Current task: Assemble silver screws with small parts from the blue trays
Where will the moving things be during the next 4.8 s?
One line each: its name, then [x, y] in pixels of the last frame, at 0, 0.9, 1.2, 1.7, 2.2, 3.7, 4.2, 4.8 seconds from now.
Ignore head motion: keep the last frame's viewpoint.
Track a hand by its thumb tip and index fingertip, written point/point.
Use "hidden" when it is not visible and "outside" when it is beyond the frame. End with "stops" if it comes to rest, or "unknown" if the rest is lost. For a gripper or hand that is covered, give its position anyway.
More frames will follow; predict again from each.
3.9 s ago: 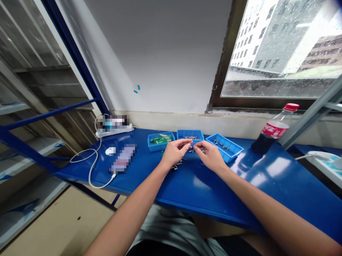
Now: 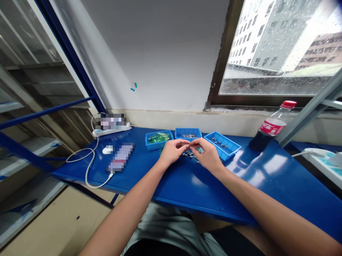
left hand: [191, 147]/[191, 145] [190, 147]/[189, 143] [191, 147]/[191, 147] [188, 149]/[191, 141] [190, 147]/[191, 146] [189, 146]/[189, 145] [191, 151]/[193, 149] [190, 157]/[194, 155]
right hand: [192, 148]/[191, 146] [192, 151]/[190, 146] [191, 150]/[190, 147] [190, 150]/[191, 148] [192, 146]/[194, 137] [192, 145]/[191, 144] [205, 140]/[201, 139] [194, 146]/[194, 148]

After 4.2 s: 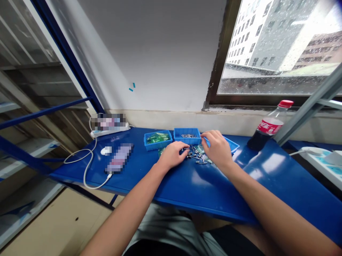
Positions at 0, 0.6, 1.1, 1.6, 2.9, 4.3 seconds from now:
right hand: [204, 139]/[199, 139] [193, 146]/[192, 147] [193, 148]/[192, 149] [193, 148]/[192, 149] [193, 151]/[190, 146] [194, 150]/[191, 148]

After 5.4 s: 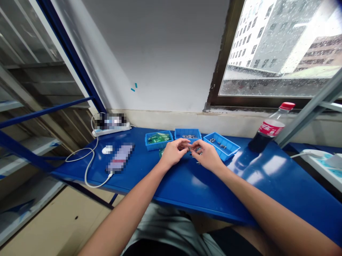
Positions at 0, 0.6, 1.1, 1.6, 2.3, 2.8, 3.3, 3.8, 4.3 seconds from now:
small green circuit board: hidden hidden hidden hidden hidden hidden hidden [199, 146] [191, 143]
silver screw with small fitting: [190, 146] [190, 144] [186, 140] [181, 137] [213, 140] hidden hidden hidden hidden
left hand: [188, 150]/[191, 143] [190, 147]/[188, 141] [186, 143]/[185, 136] [182, 140]/[180, 139] [212, 141]/[216, 141] [193, 140]/[196, 140] [195, 146]/[196, 147] [194, 146]/[196, 147] [194, 148]/[195, 138]
right hand: [191, 150]/[192, 148] [191, 147]/[194, 146] [191, 147]/[191, 141] [191, 148]/[190, 144] [188, 156]/[183, 148] [201, 147]/[197, 147] [202, 150]/[202, 152] [206, 147]/[203, 146] [197, 147]/[195, 144]

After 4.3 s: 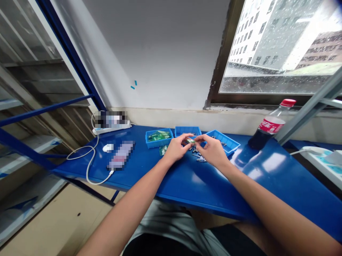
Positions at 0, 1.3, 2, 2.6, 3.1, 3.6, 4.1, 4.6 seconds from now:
right hand: [197, 144]/[195, 142] [194, 141]/[196, 136] [194, 141]/[196, 136] [199, 136]/[196, 138] [196, 138]/[198, 138] [198, 137]/[197, 138] [197, 138]/[199, 138] [195, 141]/[197, 136]

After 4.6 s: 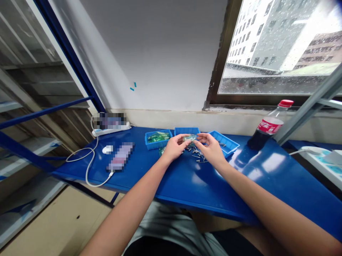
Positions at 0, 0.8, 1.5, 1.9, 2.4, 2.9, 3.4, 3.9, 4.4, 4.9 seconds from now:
small green circuit board: [191, 138] [192, 140] [192, 139] [190, 138] [191, 138] [187, 135] [166, 138] [164, 136] [162, 135] [162, 135]
left hand: [192, 141]/[190, 136] [191, 142]/[190, 139] [194, 142]/[194, 138] [192, 140]/[190, 139] [193, 142]/[189, 136] [186, 137]/[185, 132] [168, 137]/[171, 136] [175, 136]/[175, 133] [188, 141]/[192, 139] [191, 143]/[194, 144]
right hand: [194, 142]/[197, 137] [196, 141]/[196, 139] [197, 141]/[194, 142] [197, 139]/[196, 138] [193, 141]/[197, 138] [194, 140]/[196, 137] [187, 156]/[180, 152] [187, 154]/[183, 155] [191, 148]/[188, 148] [193, 143]/[191, 138]

